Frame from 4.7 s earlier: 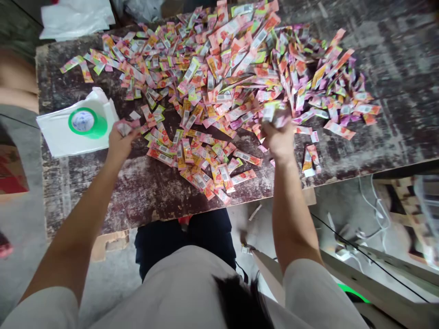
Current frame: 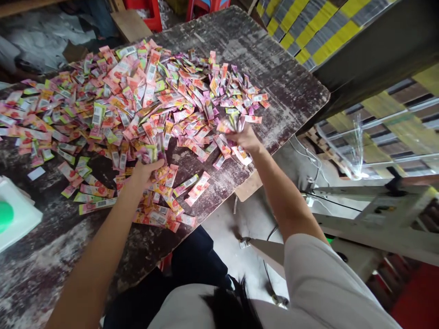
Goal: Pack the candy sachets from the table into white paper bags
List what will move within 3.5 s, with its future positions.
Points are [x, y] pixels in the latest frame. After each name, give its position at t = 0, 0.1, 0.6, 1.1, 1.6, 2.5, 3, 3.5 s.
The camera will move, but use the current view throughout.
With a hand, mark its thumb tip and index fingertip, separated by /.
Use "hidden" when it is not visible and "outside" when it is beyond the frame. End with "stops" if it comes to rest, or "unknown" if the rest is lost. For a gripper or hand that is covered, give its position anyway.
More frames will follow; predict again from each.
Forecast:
bunch of colorful candy sachets: [233, 124] [225, 138] [210, 154] [247, 136] [194, 165] [215, 151] [215, 153] [214, 178]
bunch of colorful candy sachets: [152, 154] [175, 153] [191, 164] [160, 177] [173, 172] [192, 164] [199, 167] [171, 185]
left hand: [164, 162]/[160, 160] [185, 164]/[181, 158] [194, 159]/[196, 162] [165, 165]/[164, 163] [189, 174]/[182, 171] [187, 169]/[192, 161] [195, 163]/[198, 167] [184, 192]/[177, 187]
right hand: [225, 134]/[231, 126] [219, 151]/[223, 144] [220, 155]/[208, 150] [229, 142]/[231, 137] [199, 172]/[197, 165] [214, 161]/[216, 152] [216, 161]/[218, 153] [216, 187]/[211, 176]

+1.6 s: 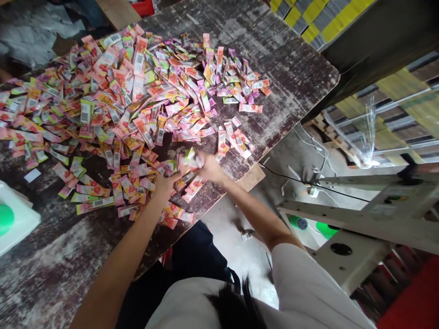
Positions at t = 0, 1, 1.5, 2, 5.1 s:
bunch of colorful candy sachets: [189, 161] [212, 144] [212, 147] [211, 174] [120, 252]
bunch of colorful candy sachets: [167, 169] [188, 159] [195, 162] [165, 182] hidden
left hand: [183, 171]/[177, 167] [183, 165]/[188, 156] [191, 158]/[194, 162] [179, 189]/[172, 184] [112, 263]/[105, 259]
right hand: [195, 167]/[192, 161] [211, 155]/[213, 146] [214, 155]/[215, 147] [212, 183]/[207, 172] [119, 271]/[122, 261]

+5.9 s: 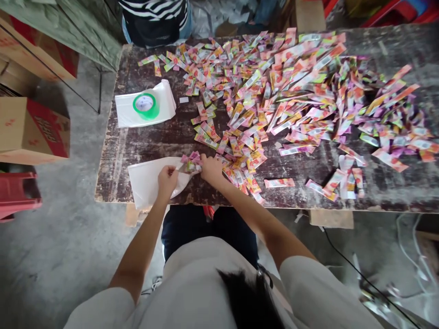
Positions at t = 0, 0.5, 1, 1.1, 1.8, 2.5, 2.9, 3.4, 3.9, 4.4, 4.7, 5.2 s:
bunch of colorful candy sachets: [191, 164] [190, 173] [189, 169] [188, 169] [188, 168] [190, 173] [190, 173] [188, 174] [186, 174] [190, 172] [193, 171] [198, 175]
white paper bag: [156, 180] [156, 166] [156, 169] [156, 175] [156, 172] [154, 176] [156, 170] [167, 153] [163, 151] [167, 143] [164, 150] [165, 156]
left hand: [177, 171]/[176, 169] [178, 167]/[178, 166] [181, 172]/[181, 170] [180, 174]/[180, 171] [184, 172]/[183, 169] [191, 171]/[192, 170] [193, 157]/[192, 160] [188, 166]/[183, 160] [179, 168]/[177, 170] [181, 178]/[177, 177] [184, 178]/[185, 179] [190, 183]/[189, 178]
right hand: [204, 168]/[202, 159] [196, 172]/[190, 164] [195, 163]/[192, 159] [195, 163]/[191, 158] [194, 163]/[193, 161] [192, 178]/[193, 161] [192, 173]/[192, 162] [190, 178]/[191, 166] [185, 184]/[185, 173] [185, 182]/[191, 163] [192, 176]/[192, 162] [190, 181]/[193, 167]

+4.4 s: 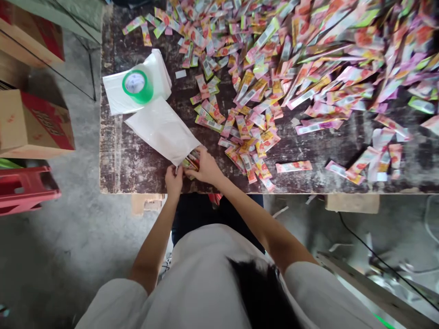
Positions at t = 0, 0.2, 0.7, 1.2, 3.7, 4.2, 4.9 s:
bunch of colorful candy sachets: [191, 162] [195, 160] [200, 165] [211, 172] hidden hidden hidden
white paper bag: [163, 131] [161, 139] [162, 147] [187, 148] hidden [194, 153] [199, 157]
left hand: [182, 168]/[178, 167] [185, 168]/[186, 169] [192, 173]/[191, 168] [205, 176]/[210, 172] [206, 198]/[207, 199] [197, 154]/[197, 140] [206, 163]/[214, 152]
right hand: [187, 172]/[192, 151] [194, 166]/[192, 150] [192, 172]/[194, 156] [207, 178]/[212, 160] unknown

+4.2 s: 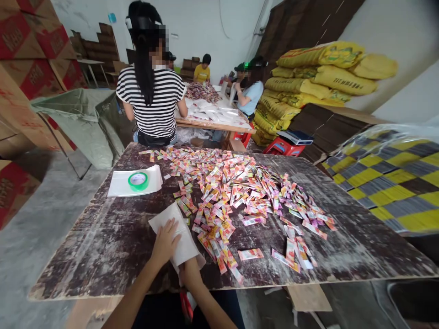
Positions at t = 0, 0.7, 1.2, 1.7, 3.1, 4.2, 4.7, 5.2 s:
white paper bag: [176, 235] [179, 240] [179, 241] [180, 243] [171, 247] [172, 255] [183, 268] [206, 249]
left hand: [179, 236]/[180, 224] [185, 249]/[192, 236] [183, 252]/[190, 239] [186, 252]/[194, 242] [160, 296]/[163, 273] [162, 254]/[163, 258] [168, 269]/[173, 265] [158, 247]/[159, 248]
right hand: [175, 255]/[177, 249] [187, 276]/[184, 272] [187, 275]/[184, 263] outside [191, 258]/[186, 259] [183, 247]/[184, 254] [194, 241]/[195, 241] [211, 218]/[214, 215]

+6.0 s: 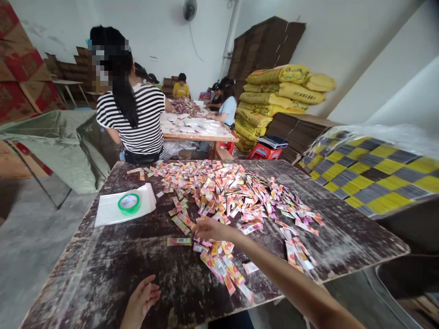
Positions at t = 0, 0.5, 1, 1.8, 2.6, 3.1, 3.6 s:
small bunch of candy sachets: hidden hidden hidden [176, 210] [179, 210] [184, 208] [184, 203]
small bunch of candy sachets: hidden hidden hidden [225, 239] [216, 214] [199, 212] [200, 207]
left hand: [152, 283]/[154, 278] [151, 287]/[150, 280] [151, 286]/[150, 280] [174, 211]/[174, 212] [173, 211]/[174, 206] [184, 214]/[185, 211] [187, 208]/[183, 204]
right hand: [195, 236]/[193, 234] [213, 286]/[211, 281] [197, 306]/[195, 305] [221, 242]/[221, 243] [212, 219]/[214, 219] [197, 215]/[198, 217] [195, 213]/[196, 214]

